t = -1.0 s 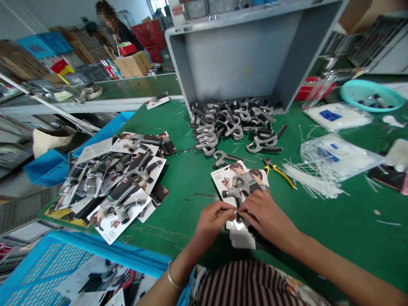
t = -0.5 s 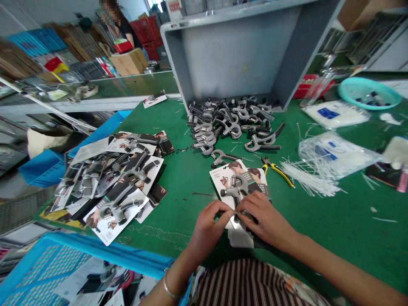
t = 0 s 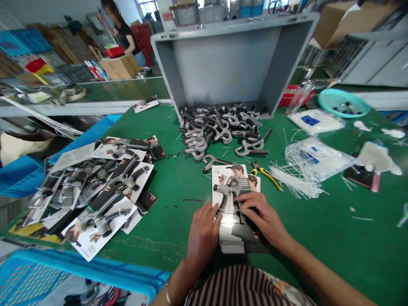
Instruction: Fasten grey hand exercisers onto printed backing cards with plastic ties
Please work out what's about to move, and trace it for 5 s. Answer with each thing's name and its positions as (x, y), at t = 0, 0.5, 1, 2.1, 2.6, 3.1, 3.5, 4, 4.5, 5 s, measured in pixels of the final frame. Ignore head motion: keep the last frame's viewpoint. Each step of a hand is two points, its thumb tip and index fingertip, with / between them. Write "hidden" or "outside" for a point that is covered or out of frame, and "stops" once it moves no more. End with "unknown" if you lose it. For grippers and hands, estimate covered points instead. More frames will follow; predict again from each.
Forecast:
yellow and black cutting pliers: (265, 174) (259, 173) (264, 174) (263, 209) (237, 201) (233, 274) (217, 214) (216, 234) (270, 208) (271, 210)
grey hand exerciser: (232, 194) (221, 200) (221, 196) (220, 202) (216, 198) (203, 187) (187, 172) (196, 179) hidden hidden
printed backing card: (235, 196) (227, 201) (223, 198) (219, 204) (215, 201) (203, 189) (187, 174) (194, 179) hidden hidden
printed backing card: hidden (252, 224) (252, 224) (252, 224) (252, 224) (252, 224) (252, 224) (252, 224) (252, 224) (245, 203)
left hand: (217, 217)/(218, 205) (214, 208)/(219, 209) (215, 208)/(214, 199) (212, 207)/(210, 204) (211, 204)/(206, 200) (198, 193)/(197, 193) (188, 189)/(183, 182) (191, 188)/(186, 182) (115, 169)/(101, 160) (224, 203)/(217, 200)
right hand: (249, 205)/(247, 207) (255, 181)/(261, 169) (264, 173)/(263, 169) (261, 220)/(251, 209) (254, 203)/(236, 188) (253, 277)/(235, 269) (219, 224)/(219, 198) (221, 246)/(217, 244) (269, 211)/(270, 198) (277, 177)/(276, 179)

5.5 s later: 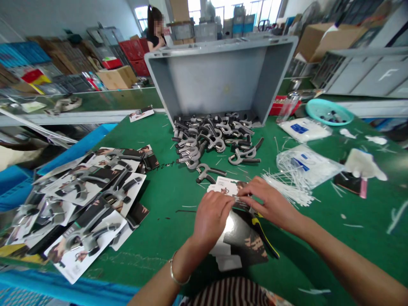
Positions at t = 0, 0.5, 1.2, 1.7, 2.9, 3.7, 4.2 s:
printed backing card: (235, 219) (232, 219) (205, 214) (213, 209) (200, 223) (203, 226) (199, 220)
white plastic tie: (239, 198) (238, 197) (229, 194) (232, 195) (210, 211) (208, 213) (203, 221)
left hand: (233, 201)/(237, 202) (227, 211)/(229, 215) (191, 224)/(189, 228) (203, 217)/(200, 220) (197, 226)/(197, 218) (198, 222)/(199, 221) (187, 214)/(192, 211)
right hand: (243, 199)/(239, 196) (230, 207)/(231, 210) (227, 196)/(227, 197) (225, 197)/(224, 197) (207, 214)/(204, 216) (208, 215)/(206, 216) (204, 224)/(200, 221)

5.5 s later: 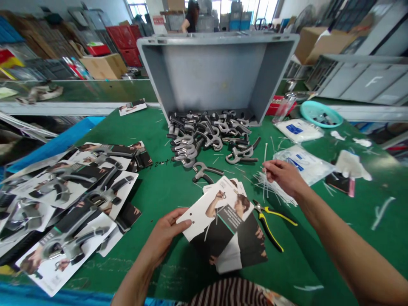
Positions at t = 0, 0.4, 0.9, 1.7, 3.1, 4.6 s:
printed backing card: (215, 218) (215, 230) (217, 226) (217, 231) (233, 239) (233, 247)
white plastic tie: (217, 216) (221, 224) hidden hidden hidden hidden
white plastic tie: (265, 162) (225, 193) (208, 204) (207, 207) hidden hidden
left hand: (194, 221)/(195, 213) (196, 210)/(200, 207) (190, 205)/(196, 205) (196, 244)/(201, 242) (214, 229)/(220, 229) (217, 236)/(217, 226)
right hand: (264, 166)/(263, 168) (220, 196)/(219, 195) (204, 207)/(203, 207) (207, 207)/(206, 210) (224, 215)/(216, 220) (223, 226)/(218, 225)

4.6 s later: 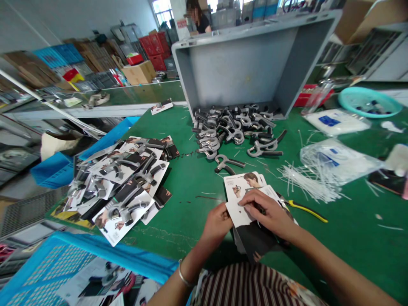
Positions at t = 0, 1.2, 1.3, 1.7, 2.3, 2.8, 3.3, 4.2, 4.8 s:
grey hand exerciser: (226, 163) (238, 150) (249, 146) (242, 195) (242, 202) (245, 198) (243, 198) (242, 199) (240, 195)
printed backing card: (256, 225) (244, 201) stops
white plastic tie: hidden (237, 218) (241, 219) (241, 219) (241, 219) (241, 219) (241, 219) (241, 219) (247, 221)
left hand: (240, 216)/(240, 208) (223, 212)/(217, 201) (214, 203)/(209, 193) (226, 197)/(226, 190) (246, 189)/(244, 190) (245, 192)/(247, 188) (242, 192)/(246, 191) (241, 190)/(244, 191) (253, 225)/(244, 212)
right hand: (247, 207)/(241, 206) (245, 152)/(246, 152) (253, 152)/(255, 154) (252, 200)/(252, 198) (251, 211)/(247, 208) (249, 200)/(248, 203) (247, 200)/(247, 205) (244, 196)/(243, 198) (249, 199)/(247, 200)

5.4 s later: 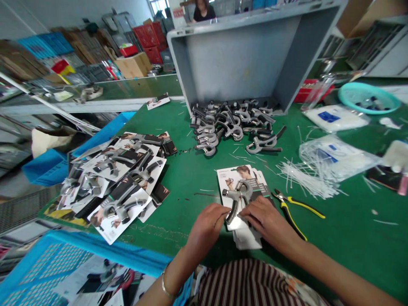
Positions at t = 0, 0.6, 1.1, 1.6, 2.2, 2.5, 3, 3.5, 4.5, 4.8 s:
yellow and black cutting pliers: (293, 207) (293, 207) (293, 207) (293, 207) (293, 207) (293, 207) (293, 207) (320, 215) (257, 196) (255, 195)
grey hand exerciser: (239, 197) (239, 197) (239, 196) (240, 195) (240, 193) (241, 191) (229, 193) (227, 188) (232, 188) (232, 188)
printed backing card: (243, 200) (243, 200) (243, 200) (243, 200) (243, 200) (244, 197) (230, 198) (227, 189) (230, 188) (231, 190)
white plastic tie: (234, 213) (235, 213) (237, 213) (238, 214) (238, 214) (230, 213) (218, 206) hidden hidden hidden
left hand: (228, 215)/(233, 212) (233, 214)/(235, 215) (235, 215)/(236, 217) (237, 217)/(239, 219) (238, 220)/(236, 218) (228, 218)/(229, 212) (213, 202)/(210, 199) (224, 196)/(221, 195) (228, 196)/(223, 194) (226, 197)/(224, 199)
right hand: (243, 215)/(241, 218) (241, 213)/(244, 218) (241, 213)/(246, 219) (239, 215)/(243, 218) (240, 216)/(241, 217) (234, 215)/(233, 215) (288, 214)/(292, 196) (314, 213)/(291, 206) (257, 203)/(253, 181) (258, 198)/(254, 194)

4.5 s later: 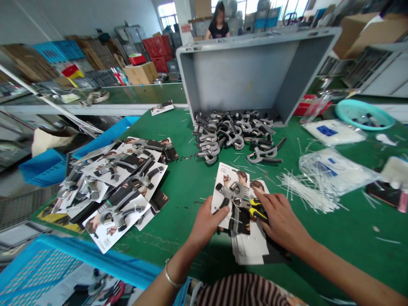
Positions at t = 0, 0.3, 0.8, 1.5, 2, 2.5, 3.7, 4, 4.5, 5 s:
yellow and black cutting pliers: (258, 207) (256, 207) (244, 211) (235, 214) (256, 225) (296, 237) stops
grey hand exerciser: (233, 199) (233, 199) (204, 165) (207, 173) (199, 165) hidden hidden hidden hidden hidden
printed backing card: (231, 199) (232, 200) (202, 167) (205, 176) (196, 166) hidden hidden hidden hidden hidden
white plastic tie: hidden hidden hidden hidden hidden hidden (249, 180) (243, 187) (238, 198) (244, 200)
left hand: (228, 207)/(224, 205) (228, 208)/(225, 209) (205, 185)/(202, 175) (211, 194)/(204, 182) (198, 184)/(196, 179) unknown
right hand: (258, 215)/(254, 192) (259, 210)/(255, 205) (240, 216)/(237, 202) (229, 216)/(230, 217) (250, 230)/(249, 241) (295, 213)/(290, 207) (246, 188)/(245, 192) (237, 194)/(238, 198) (232, 203)/(231, 205) (238, 207)/(236, 209)

